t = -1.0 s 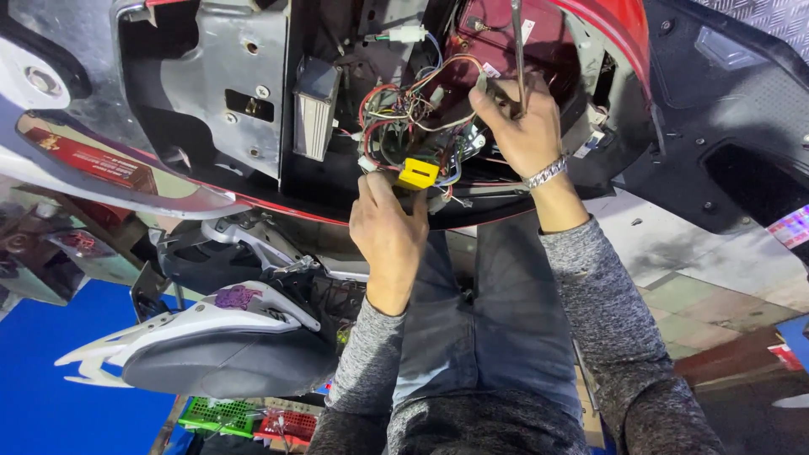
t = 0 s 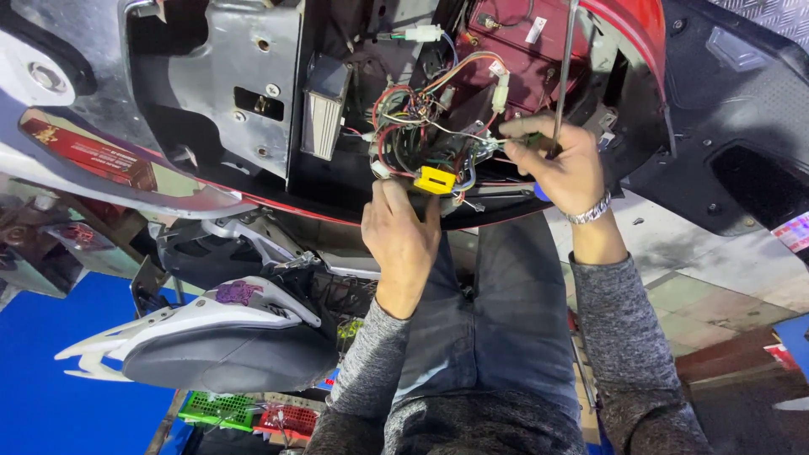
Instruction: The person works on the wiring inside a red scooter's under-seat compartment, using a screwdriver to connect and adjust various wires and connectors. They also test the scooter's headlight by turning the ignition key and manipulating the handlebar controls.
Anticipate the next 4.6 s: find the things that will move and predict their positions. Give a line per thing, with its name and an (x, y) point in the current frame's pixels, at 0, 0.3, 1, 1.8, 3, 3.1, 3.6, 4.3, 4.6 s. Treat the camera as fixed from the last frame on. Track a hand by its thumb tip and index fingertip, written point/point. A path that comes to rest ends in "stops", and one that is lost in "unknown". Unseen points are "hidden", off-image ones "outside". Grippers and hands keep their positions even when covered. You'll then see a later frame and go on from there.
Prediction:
blue-handled screwdriver: (559, 116) (572, 124) (494, 111) (559, 119) (570, 140) (551, 147) (451, 166) (527, 139) (523, 140)
yellow terminal block: (435, 179) (460, 199) (487, 206) (500, 176) (486, 87) stops
bundle of colored wires with white connectors: (436, 120) (446, 129) (443, 144) (447, 130) (453, 116) (453, 116) (447, 118) (455, 114) (455, 108)
left hand: (437, 200)/(403, 192) (448, 208)/(425, 204) (451, 217)/(458, 202) (466, 213)/(471, 167) (463, 206)/(456, 189) (499, 205)/(475, 173) (451, 183)/(437, 166) (434, 161)/(451, 164) (431, 160)/(447, 169)
right hand: (504, 144)/(504, 130) (526, 143)/(523, 124) (470, 134)/(470, 125) (535, 144)/(536, 137) (535, 161)/(544, 169) (517, 168)/(518, 177) (461, 176)/(463, 159) (464, 166)/(474, 161) (461, 165)/(470, 162)

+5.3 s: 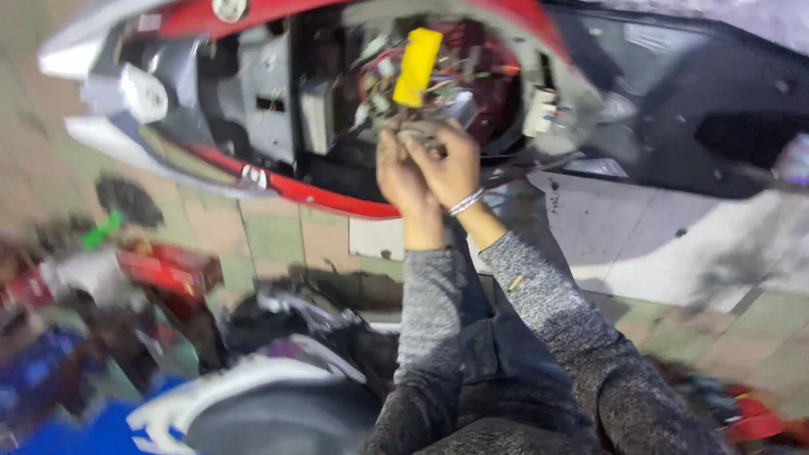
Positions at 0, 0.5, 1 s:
blue-handled screwdriver: (453, 129) (589, 336) (728, 341)
bundle of colored wires with white connectors: (402, 95) (407, 113) (407, 113)
left hand: (394, 129)/(402, 127) (587, 308)/(585, 312) (787, 381)/(786, 372)
right hand: (412, 134)/(414, 129) (589, 316)/(588, 298) (717, 339)/(713, 324)

